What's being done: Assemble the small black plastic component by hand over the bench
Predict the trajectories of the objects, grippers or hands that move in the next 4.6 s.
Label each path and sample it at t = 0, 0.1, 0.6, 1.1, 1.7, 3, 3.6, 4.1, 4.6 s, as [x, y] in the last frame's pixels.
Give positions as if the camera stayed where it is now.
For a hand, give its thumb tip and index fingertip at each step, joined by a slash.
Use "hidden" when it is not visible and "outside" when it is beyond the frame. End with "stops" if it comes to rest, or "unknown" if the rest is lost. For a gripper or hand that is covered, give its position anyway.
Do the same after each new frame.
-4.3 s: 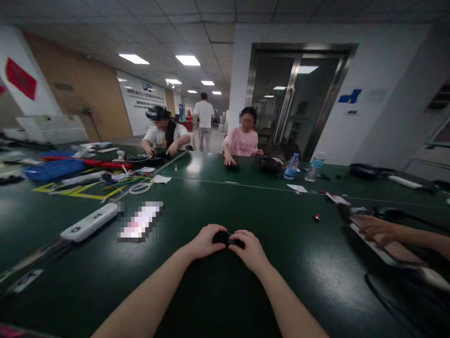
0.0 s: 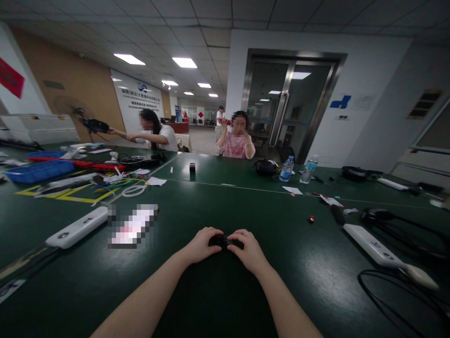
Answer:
left hand: [220, 250]/[224, 235] [221, 250]/[225, 236] [219, 249]/[224, 235] [222, 244]/[224, 223] [223, 246]/[225, 230] [224, 247]/[225, 232] stops

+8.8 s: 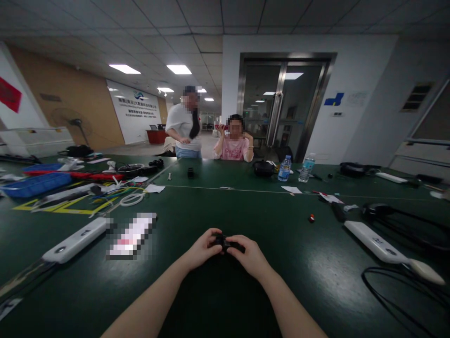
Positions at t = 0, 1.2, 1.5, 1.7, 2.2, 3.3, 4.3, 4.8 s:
tiny dark metal insert: hidden hidden hidden hidden hidden [247, 229] [228, 237] [227, 238]
right hand: [230, 250]/[226, 238] [230, 250]/[226, 240] [229, 251]/[225, 240] [228, 252]/[225, 242] [228, 251]/[227, 244] [247, 234]/[246, 226] [229, 248]/[228, 241] [229, 249]/[226, 242]

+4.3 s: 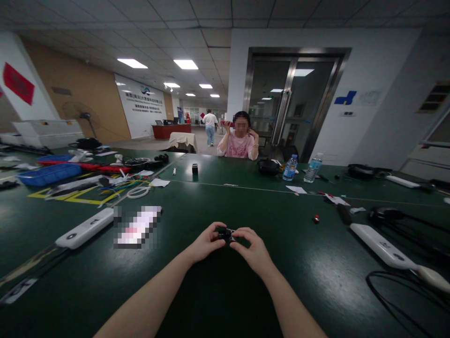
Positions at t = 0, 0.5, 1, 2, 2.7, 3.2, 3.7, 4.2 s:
tiny dark metal insert: [231, 233] [230, 234] hidden hidden hidden hidden hidden [242, 232]
right hand: [232, 243]/[231, 237] [232, 245]/[229, 238] [231, 241]/[228, 229] [231, 245]/[229, 235] [231, 244]/[229, 236] [231, 245]/[229, 237] [231, 245]/[229, 238] [244, 236]/[241, 227]

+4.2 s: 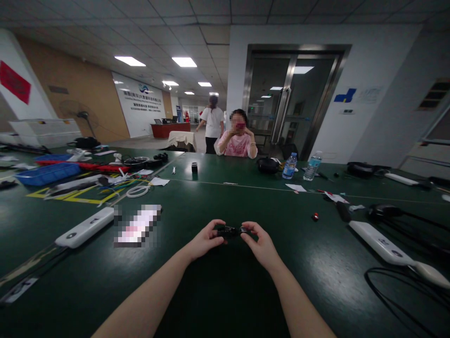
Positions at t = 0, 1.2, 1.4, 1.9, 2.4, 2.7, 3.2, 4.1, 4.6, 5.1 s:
right hand: [244, 234]/[241, 225] [250, 233]/[248, 227] [243, 236]/[241, 229] [231, 240]/[229, 232] [231, 242]/[227, 231] [233, 243]/[231, 223] [232, 244]/[229, 226] [234, 240]/[231, 229] [232, 243]/[229, 233] [232, 242]/[229, 233]

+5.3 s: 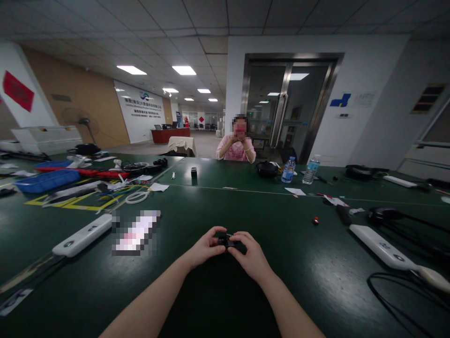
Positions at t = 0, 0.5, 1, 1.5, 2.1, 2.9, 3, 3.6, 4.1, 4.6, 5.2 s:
tiny dark metal insert: hidden [238, 236] [255, 226] [252, 229] [249, 233] hidden hidden hidden hidden hidden hidden
smartphone with lit screen: [137, 232] [137, 232] [137, 232] [137, 232] [137, 232] [137, 232] [137, 232] [137, 232] [141, 228] [133, 204] [118, 201]
left hand: [225, 249]/[226, 232] [223, 244]/[224, 230] [223, 243]/[224, 230] [222, 244]/[223, 230] [223, 246]/[224, 230] [225, 249]/[227, 234] [226, 250]/[228, 234] [227, 251]/[229, 235] [148, 235]/[124, 226] [143, 219]/[108, 205] [143, 222]/[81, 201]
right hand: [232, 249]/[229, 242] [239, 241]/[237, 233] [256, 230]/[255, 224] [265, 227]/[263, 222] [250, 237]/[249, 230] [233, 248]/[229, 242] [233, 249]/[229, 243] [234, 250]/[230, 237] [237, 247]/[238, 231] stops

